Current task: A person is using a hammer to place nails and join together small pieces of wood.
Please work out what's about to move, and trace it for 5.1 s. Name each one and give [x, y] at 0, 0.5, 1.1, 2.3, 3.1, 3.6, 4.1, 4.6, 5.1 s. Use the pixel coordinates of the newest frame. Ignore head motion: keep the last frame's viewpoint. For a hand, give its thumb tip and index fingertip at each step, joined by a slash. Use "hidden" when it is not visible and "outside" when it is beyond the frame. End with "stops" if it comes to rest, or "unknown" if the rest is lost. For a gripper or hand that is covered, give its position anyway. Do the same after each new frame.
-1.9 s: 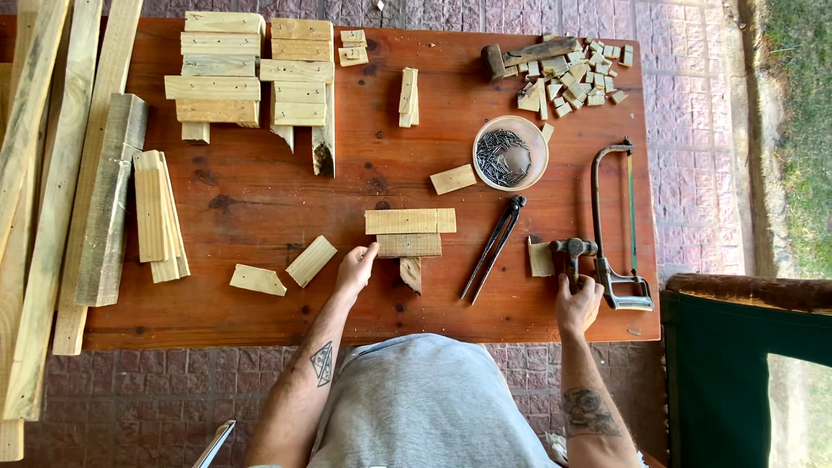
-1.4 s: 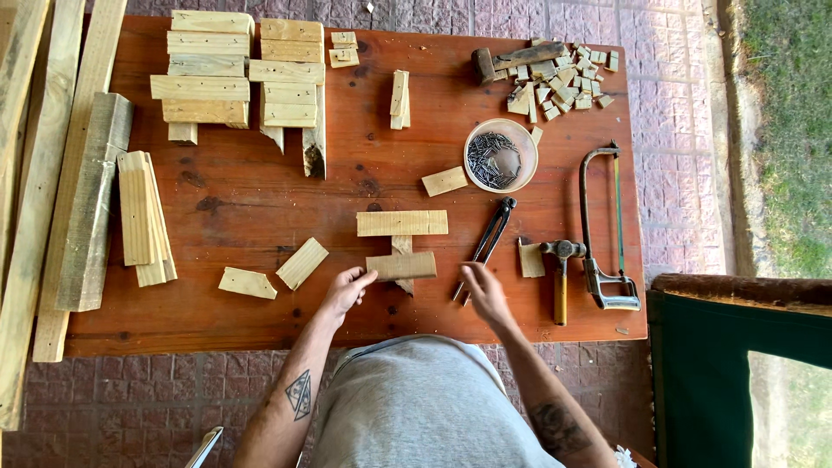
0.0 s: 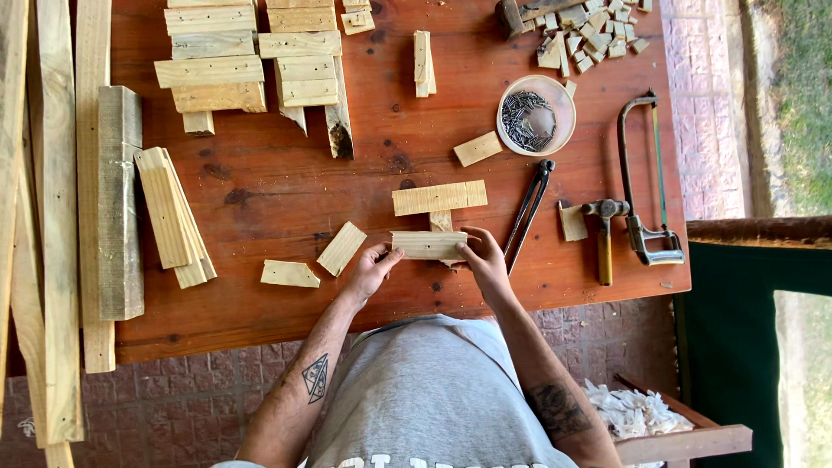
short pale wooden slat: [429, 246] [440, 236] [439, 225] [448, 223] stops
left hand: [403, 246]/[403, 254] [410, 243]/[408, 251] [409, 232]/[404, 232] [439, 219]/[441, 217] [440, 214]/[443, 212] [444, 219]/[441, 217] stops
right hand: [459, 243]/[464, 227] [471, 234]/[474, 222] [463, 225]/[468, 220] [456, 222]/[468, 215] stops

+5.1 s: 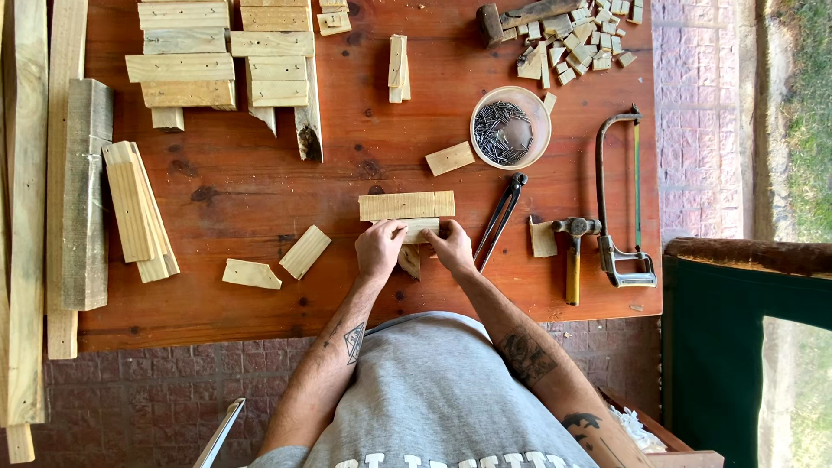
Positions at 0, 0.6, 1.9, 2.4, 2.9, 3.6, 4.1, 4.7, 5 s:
ball-peen hammer with yellow handle: [575, 247] [575, 247] [575, 247] [581, 243] [464, 245] [429, 234] [429, 239] [442, 229] [442, 228]
left hand: [405, 231]/[405, 229] [405, 228]/[405, 226] [406, 231]/[405, 231] [408, 229]/[406, 229] [407, 229]/[406, 229] [405, 227]/[404, 227] [404, 228]/[403, 230] [402, 233]/[393, 224] [417, 264]/[413, 236]
right hand: [418, 230]/[433, 226] [420, 230]/[434, 229] [462, 224]/[470, 223] [573, 264]/[585, 260] [466, 263]/[472, 267] [427, 247]/[444, 260] [425, 254]/[441, 264] [437, 243]/[450, 260] [440, 243]/[451, 262]

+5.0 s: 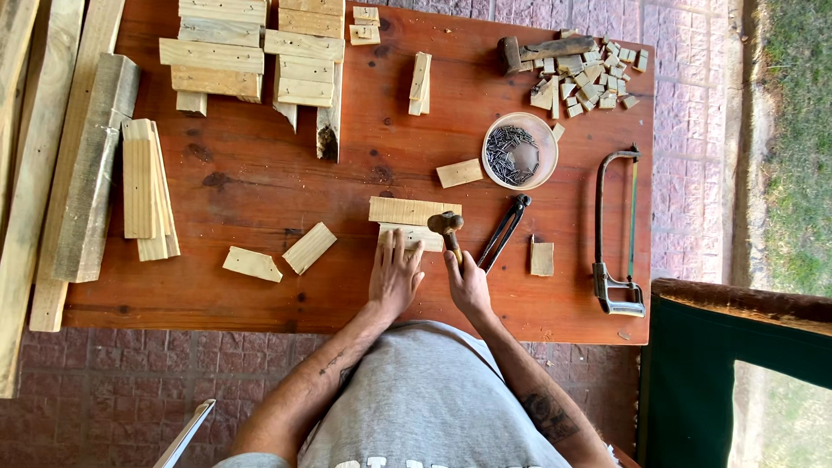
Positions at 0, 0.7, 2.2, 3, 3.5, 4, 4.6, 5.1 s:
ball-peen hammer with yellow handle: [451, 239] [435, 243] [438, 235] [436, 227] [440, 251] [438, 246] [470, 251] [474, 257]
left hand: [422, 272]/[420, 244] [416, 270]/[422, 243] [419, 275]/[423, 245] [417, 282]/[423, 247] [417, 284]/[424, 248] [415, 286]/[423, 247] [418, 288]/[416, 270] [390, 272]/[396, 264]
right hand: [447, 253]/[456, 273] [438, 256]/[448, 274] [439, 248]/[453, 261] [442, 240]/[450, 250] [445, 265]/[454, 266] [445, 258]/[461, 260] [474, 260]/[482, 277] [480, 266]/[480, 286]

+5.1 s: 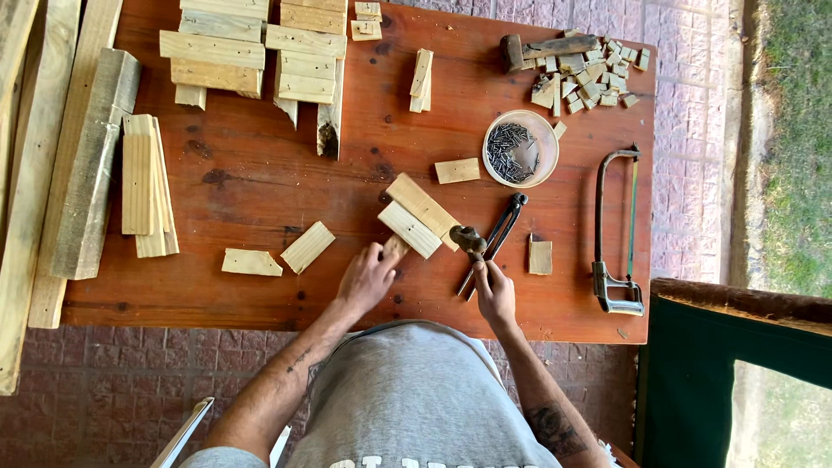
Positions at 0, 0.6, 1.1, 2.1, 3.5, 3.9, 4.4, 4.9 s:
ball-peen hammer with yellow handle: [474, 254] [442, 260] [419, 268] [433, 252] [432, 249] [484, 236] [470, 252] [468, 246]
left hand: [390, 269]/[395, 261] [415, 284]/[415, 255] [414, 285]/[421, 245] [410, 280]/[406, 260] [407, 274]/[405, 261] [399, 277]/[418, 247] [418, 276]/[427, 252] [428, 267]/[430, 233]
right hand: [480, 263]/[480, 283] [449, 277]/[460, 271] [432, 277]/[439, 273] [446, 263]/[451, 251] [446, 259]/[451, 252] [489, 252]/[488, 251] [477, 266]/[475, 269] [466, 263]/[468, 268]

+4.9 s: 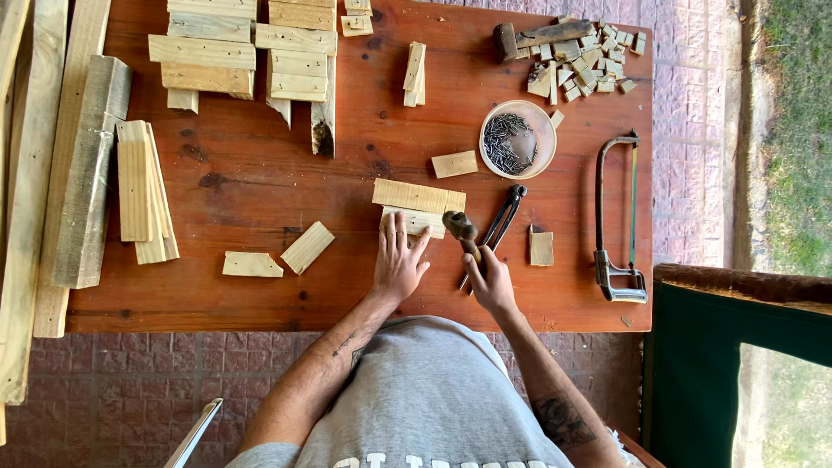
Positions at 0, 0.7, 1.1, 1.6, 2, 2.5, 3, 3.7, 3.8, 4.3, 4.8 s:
ball-peen hammer with yellow handle: [468, 241] [438, 230] [436, 226] [443, 224] [455, 240] [421, 247] [426, 239] [420, 245] [427, 232] [421, 245] [474, 250]
T-shaped wooden stake with slat: [419, 198] [419, 198] [419, 198] [419, 197] [430, 198] [429, 199] [428, 199] [430, 194] [429, 192] [433, 191] [435, 187]
left hand: [429, 263]/[430, 229] [415, 281]/[429, 231] [416, 280]/[428, 230] [416, 279]/[430, 230] [393, 267]/[424, 233] [399, 256]/[408, 239] [402, 258]/[409, 246] [404, 259]/[398, 250] [399, 258]/[417, 236] [402, 258]/[410, 227] [410, 246]/[409, 219]
right hand: [467, 257]/[469, 262] [443, 242]/[451, 254] [441, 235]/[447, 249] [446, 235]/[458, 248] [459, 251]/[471, 258] [430, 263]/[438, 257] [436, 254]/[442, 245] [433, 259]/[436, 247] [436, 248]/[442, 238] [427, 259]/[434, 251] [477, 266]/[479, 263]

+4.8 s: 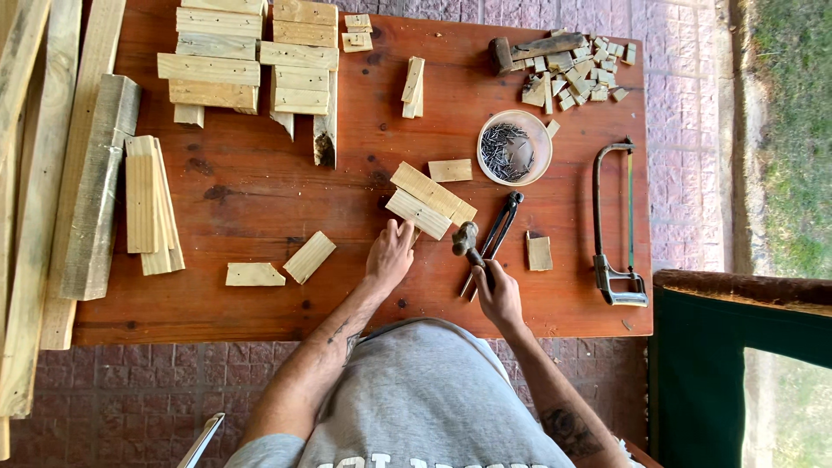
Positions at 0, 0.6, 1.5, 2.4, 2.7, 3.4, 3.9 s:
ball-peen hammer with yellow handle: [472, 254] [469, 257] [457, 255] [419, 266] [422, 261] [424, 255] [423, 252]
short pale wooden slat: [419, 214] [407, 242] [406, 240] [408, 240] [407, 239] [409, 233] [410, 229]
T-shaped wooden stake with slat: [433, 194] [419, 221] [421, 218] [422, 221] [422, 220] [424, 215] [426, 211]
left hand: [409, 252]/[409, 225] [422, 250]/[392, 219] [426, 254]/[388, 217] stops
right hand: [475, 270]/[477, 267] [475, 272]/[473, 272] [462, 271]/[462, 268] [427, 275]/[437, 274] [432, 273]/[440, 266] [438, 266]/[446, 258] [434, 265]/[441, 257]

